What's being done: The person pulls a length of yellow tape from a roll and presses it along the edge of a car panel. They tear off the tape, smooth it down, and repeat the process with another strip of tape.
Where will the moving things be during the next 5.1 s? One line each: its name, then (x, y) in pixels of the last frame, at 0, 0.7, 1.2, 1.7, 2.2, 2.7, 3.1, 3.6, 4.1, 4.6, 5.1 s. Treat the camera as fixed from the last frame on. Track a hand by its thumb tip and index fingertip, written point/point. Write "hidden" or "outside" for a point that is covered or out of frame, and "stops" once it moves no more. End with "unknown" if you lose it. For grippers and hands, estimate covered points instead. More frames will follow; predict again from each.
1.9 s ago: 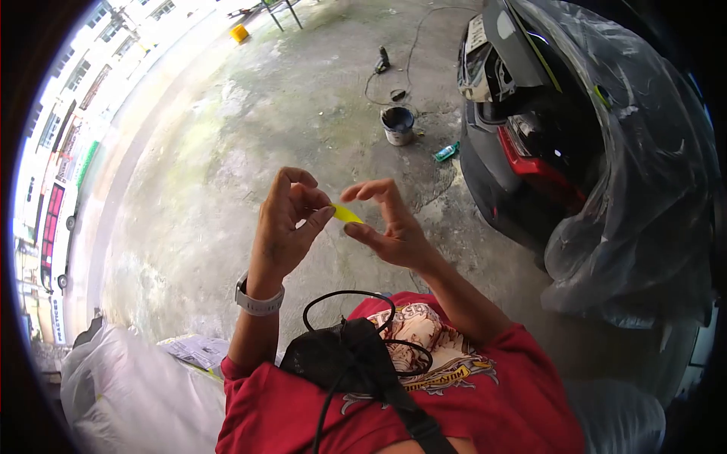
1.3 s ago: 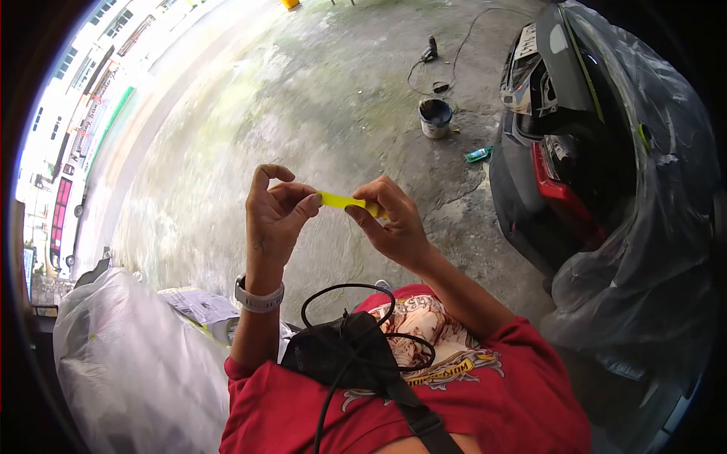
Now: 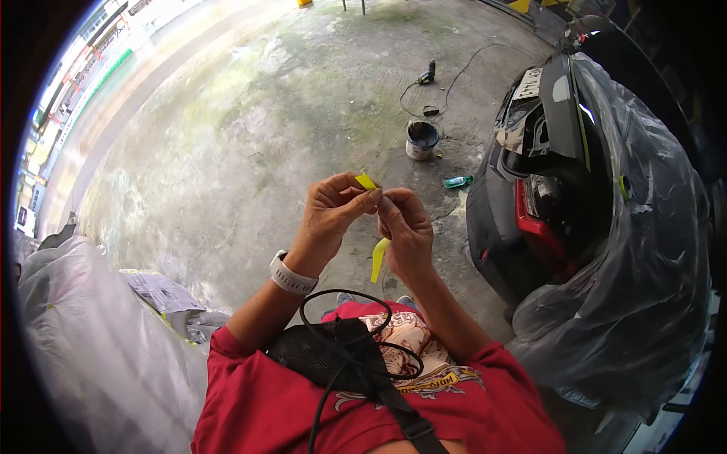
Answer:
strip of yellow masking tape: (370, 185) (380, 197) (374, 223) (348, 211) (356, 210) (357, 215) (357, 216) (355, 217) (374, 212) (523, 219) (588, 183)
left hand: (371, 192)/(375, 185) (336, 153)/(339, 149) (367, 191)/(365, 193) (302, 153)/(305, 150) (256, 160)/(260, 153) (252, 160)/(254, 154) (254, 158)/(255, 149) (261, 150)/(262, 147) (304, 134)/(304, 140) (516, 135)/(513, 139) (610, 130)/(604, 127)
right hand: (383, 199)/(381, 197) (387, 201)/(388, 203) (383, 199)/(381, 195) (378, 225)/(370, 217) (378, 228)/(386, 220) (378, 229)/(384, 221) (381, 230)/(385, 228) (380, 232)/(382, 233) (393, 226)/(391, 229) (525, 236)/(523, 240) (588, 188)/(586, 191)

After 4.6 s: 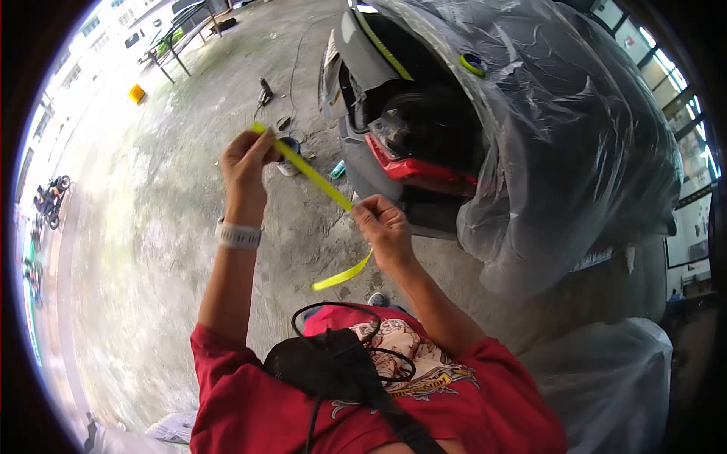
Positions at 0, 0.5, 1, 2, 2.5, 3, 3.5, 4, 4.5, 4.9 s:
strip of yellow masking tape: (335, 195) (414, 92) (414, 86) (414, 85) (424, 125) (413, 99) (375, 157) (375, 155) (359, 157) (306, 134)
left hand: (269, 129)/(271, 133) (405, 25)/(397, 27) (416, 34)/(409, 36) (415, 33)/(409, 32) (430, 76)/(427, 74) (351, 92)/(362, 96) (355, 146)/(358, 146) (276, 166)/(285, 165) (345, 143)/(348, 149) (252, 101)/(257, 97)
right hand: (353, 207)/(355, 211) (418, 97)/(418, 102) (417, 95)/(418, 100) (416, 94)/(415, 98) (420, 144)/(418, 149) (429, 110)/(429, 114) (384, 153)/(387, 157) (385, 155)/(388, 158) (367, 136)/(356, 153) (340, 140)/(325, 157)

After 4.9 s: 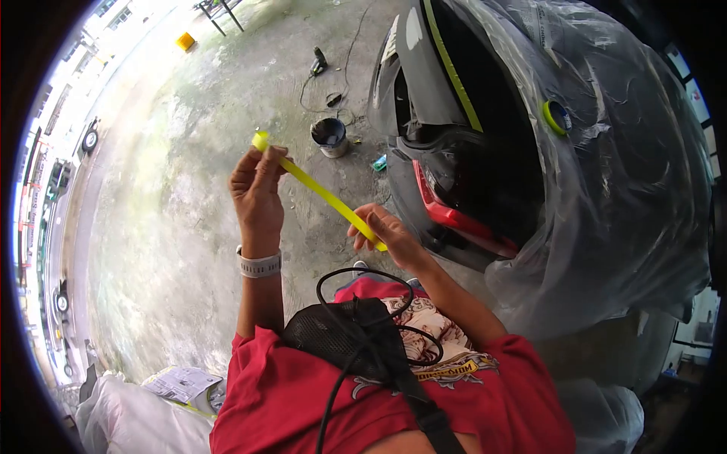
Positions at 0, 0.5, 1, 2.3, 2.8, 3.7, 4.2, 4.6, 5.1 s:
strip of yellow masking tape: (332, 200) (311, 187) (341, 192) (455, 154) (489, 132) (491, 144) (498, 144) (490, 89) (480, 141)
left hand: (265, 152)/(271, 145) (211, 163)/(214, 157) (218, 156)/(223, 150) (429, 47)/(426, 51) (498, 58)/(486, 55) (506, 91)/(495, 89) (511, 71)/(501, 67) (506, 27)/(495, 20) (502, 101)/(496, 98)
right hand: (373, 211)/(354, 217) (368, 206)/(375, 192) (380, 208)/(387, 197) (469, 195)/(468, 198) (487, 175)/(487, 180) (479, 209)/(480, 213) (489, 192)/(489, 197) (483, 140)/(482, 147) (465, 200)/(464, 207)

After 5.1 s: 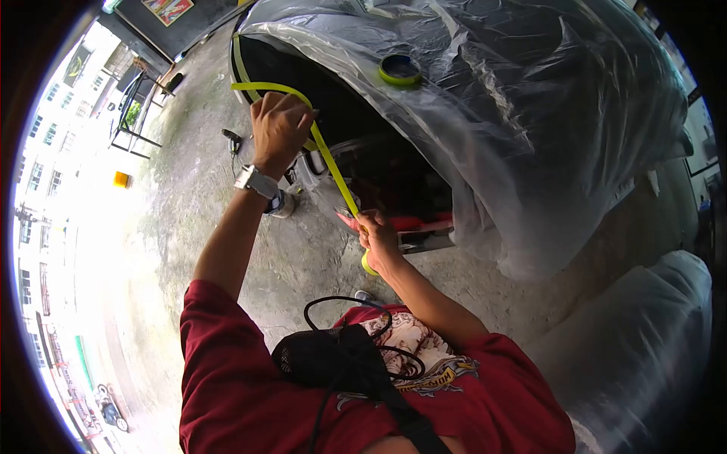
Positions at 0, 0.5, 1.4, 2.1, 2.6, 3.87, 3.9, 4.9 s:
strip of yellow masking tape: (326, 155) (298, 222) (310, 272) (232, 279) (224, 275) (201, 298) (201, 299) (214, 292)
left hand: (314, 110)/(308, 112) (247, 206)/(248, 200) (291, 267)/(298, 264) (188, 277)/(192, 272) (187, 278)/(191, 273) (169, 310)/(172, 306) (170, 312)/(171, 308) (184, 304)/(186, 301)
right hand: (357, 210)/(361, 216) (354, 230)/(358, 233) (305, 254)/(308, 265) (280, 261)/(278, 253) (287, 258)/(291, 247) (250, 272)/(250, 267) (250, 274)/(250, 269) (276, 260)/(272, 254)

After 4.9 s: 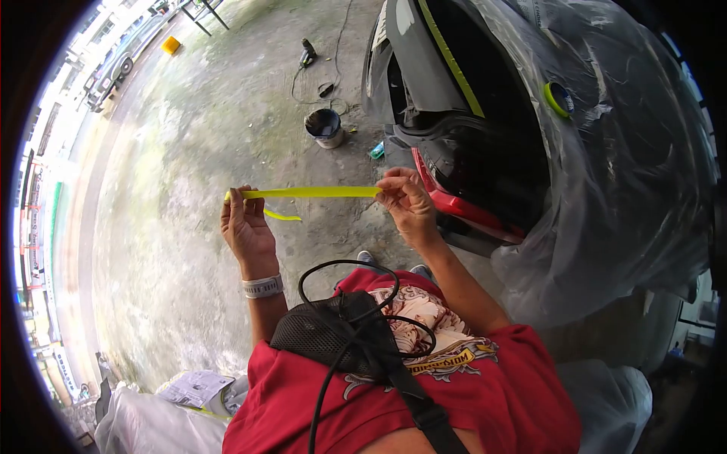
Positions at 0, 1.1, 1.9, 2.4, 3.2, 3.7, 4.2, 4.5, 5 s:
strip of yellow masking tape: (284, 193) (294, 151) (488, 67) (501, 72) (485, 62) (479, 133) (413, 239) (413, 251) (316, 218)
left hand: (230, 190)/(234, 188) (249, 121)/(254, 118) (498, 28)/(483, 23) (512, 38)/(496, 32) (499, 29)/(483, 20) (502, 106)/(498, 96) (370, 245)/(372, 240) (355, 238)/(350, 218) (319, 201)/(315, 194)
right hand: (377, 193)/(380, 184) (381, 198)/(383, 199) (484, 155)/(479, 158) (493, 160)/(489, 163) (473, 143)/(470, 147) (458, 210)/(456, 212) (467, 232)/(472, 230) (408, 214)/(405, 203) (317, 189)/(311, 180)

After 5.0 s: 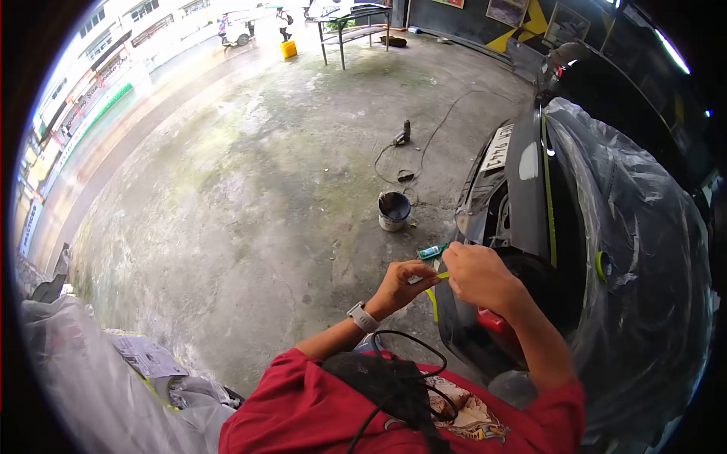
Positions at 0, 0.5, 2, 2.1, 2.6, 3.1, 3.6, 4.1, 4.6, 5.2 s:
strip of yellow masking tape: (433, 293) (413, 257) (520, 178) (535, 172) (550, 180) (538, 186) (530, 190) (534, 187) (534, 187) (548, 179)
left hand: (437, 281)/(435, 274) (390, 279)/(389, 276) (508, 106)/(507, 108) (522, 98)/(521, 100) (539, 103)/(536, 104) (516, 96)/(516, 96) (501, 91)/(501, 90) (514, 95)/(512, 94) (514, 101)/(512, 101) (528, 86)/(528, 85)
right hand: (451, 272)/(452, 264) (450, 205)/(451, 192) (524, 272)/(522, 273) (539, 270)/(538, 270) (562, 266)/(564, 266) (556, 263)/(559, 269) (552, 265)/(557, 270) (551, 264)/(556, 270) (544, 265)/(564, 256) (555, 266)/(560, 260)

